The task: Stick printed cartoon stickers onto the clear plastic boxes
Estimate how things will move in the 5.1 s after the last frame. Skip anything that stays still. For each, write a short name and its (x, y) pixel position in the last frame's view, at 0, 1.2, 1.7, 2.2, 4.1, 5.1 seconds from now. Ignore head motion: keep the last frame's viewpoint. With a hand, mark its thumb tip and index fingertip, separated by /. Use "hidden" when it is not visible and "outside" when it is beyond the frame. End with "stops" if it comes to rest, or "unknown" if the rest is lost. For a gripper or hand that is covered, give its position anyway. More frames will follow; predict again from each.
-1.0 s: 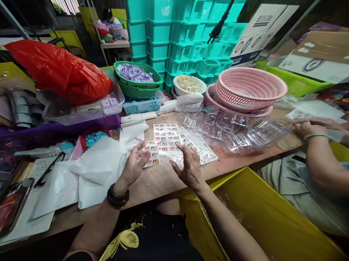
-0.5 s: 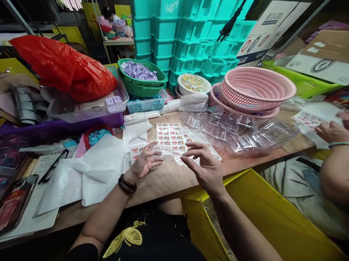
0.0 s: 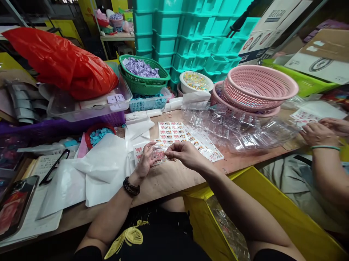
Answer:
clear plastic box: (158, 152) (157, 150) (273, 194) hidden hidden hidden
left hand: (152, 147)/(156, 143) (155, 148)/(152, 142) (147, 150)/(134, 137) (147, 147)/(141, 142) (152, 154)/(148, 147) (204, 164)/(190, 148)
right hand: (162, 152)/(169, 157) (173, 148)/(180, 139) (256, 189)/(265, 183) (229, 193)/(233, 194) (277, 136)/(347, 126) (190, 159)/(240, 134)

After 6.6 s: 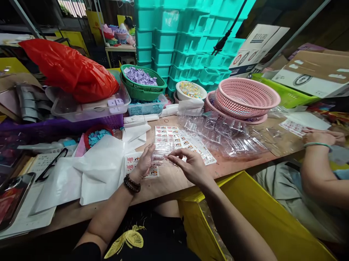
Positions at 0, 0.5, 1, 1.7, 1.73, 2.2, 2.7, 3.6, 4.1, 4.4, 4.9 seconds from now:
clear plastic box: (162, 149) (157, 150) (156, 152) (155, 149) (155, 149) (159, 148) (167, 150) (158, 150) (168, 157) (169, 158) hidden
left hand: (155, 142)/(159, 144) (153, 143)/(156, 143) (152, 144)/(153, 141) (155, 145)/(154, 142) (156, 146)/(154, 142) (158, 147)/(154, 141) (161, 152)/(161, 142) (155, 148)/(160, 147) (147, 158)/(138, 142) (135, 160)/(135, 154) (130, 167)/(125, 163)
right hand: (168, 156)/(168, 159) (155, 151)/(160, 155) (152, 151)/(160, 155) (156, 151)/(160, 155) (157, 151)/(160, 155) (170, 150)/(170, 142) (173, 143)/(170, 145) (163, 157)/(172, 136) (170, 149)/(169, 153) (173, 148)/(176, 154) (145, 162)/(150, 156)

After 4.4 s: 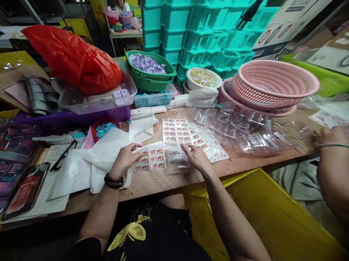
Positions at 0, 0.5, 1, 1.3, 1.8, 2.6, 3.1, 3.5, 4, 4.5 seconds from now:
cartoon sticker sheet: (149, 158) (144, 161) (152, 174) (157, 187) (153, 193) (166, 182) stops
cartoon sticker: hidden hidden hidden hidden (195, 154) (179, 147) stops
left hand: (142, 154)/(142, 148) (136, 162)/(132, 158) (153, 168)/(149, 172) (159, 178)/(149, 178) (152, 172)/(151, 178) (170, 152)/(165, 140) (175, 149)/(169, 141) (174, 153)/(169, 141) stops
right hand: (182, 143)/(185, 149) (152, 158)/(157, 151) (163, 164)/(165, 164) (170, 166)/(169, 169) (199, 152)/(201, 153) (181, 144)/(184, 146) stops

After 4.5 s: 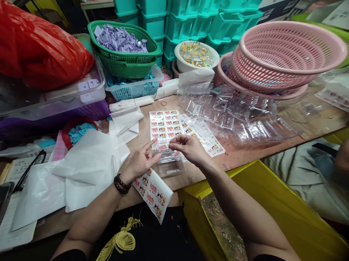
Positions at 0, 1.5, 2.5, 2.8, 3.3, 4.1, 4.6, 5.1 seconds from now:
clear plastic box: (164, 150) (162, 148) (156, 148) (156, 146) (152, 148) stops
clear plastic box: (171, 167) (171, 167) (171, 167) (171, 167) (171, 167) (171, 167) (171, 167) (162, 170)
cartoon sticker sheet: (152, 193) (139, 191) (144, 182) (144, 182) (147, 194) (149, 203) (149, 204) (104, 212)
cartoon sticker: (164, 147) (160, 146) hidden hidden (151, 149) stops
cartoon sticker: hidden hidden hidden hidden hidden hidden (159, 191) (197, 143)
left hand: (160, 155)/(156, 140) (150, 150)/(151, 141) (153, 150)/(144, 134) (152, 148)/(144, 133) (134, 154)/(131, 144) (147, 185)/(143, 189) (141, 184)/(146, 184) (131, 163)/(146, 178)
right hand: (165, 146)/(171, 145) (159, 161)/(171, 143) (160, 159)/(155, 157) (161, 161)/(157, 160) (165, 178)/(160, 165) (154, 186)/(153, 186) (173, 184)/(170, 186) (176, 162)/(195, 146)

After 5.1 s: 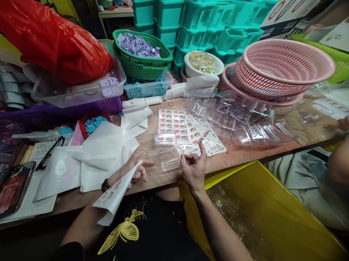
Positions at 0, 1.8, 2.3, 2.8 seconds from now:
clear plastic box: (170, 161) (158, 155) stops
cartoon sticker sheet: (117, 192) hidden (127, 198) (130, 199)
cartoon sticker: (203, 138) (160, 159) stops
right hand: (183, 154)/(201, 141) (165, 156)/(171, 163) (163, 157)/(170, 164) (164, 159)/(172, 165)

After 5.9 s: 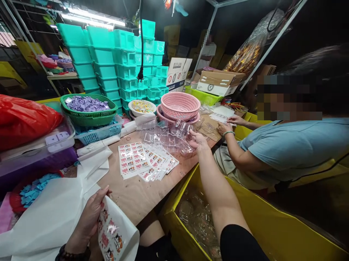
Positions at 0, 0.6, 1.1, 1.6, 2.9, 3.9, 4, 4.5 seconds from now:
clear plastic box: (184, 134) (115, 176) (114, 174) (114, 174) (114, 174) (111, 180) stops
cartoon sticker sheet: (116, 233) (110, 214) (107, 203) (112, 224) (105, 242) (105, 233) (106, 233) (108, 230)
cartoon sticker: hidden hidden hidden hidden (136, 156) (115, 187) stops
left hand: (110, 187)/(109, 193) (88, 187)/(88, 202) (80, 192)/(81, 199) (108, 216)/(108, 218) (105, 210)/(104, 219) (111, 200)/(108, 184) (111, 200)/(109, 184) (112, 199)/(111, 182)
right hand: (183, 126)/(184, 131) (123, 174)/(129, 175) (116, 200)/(121, 186) (116, 212)/(122, 200) (128, 174)/(137, 154) (115, 183)/(120, 185) stops

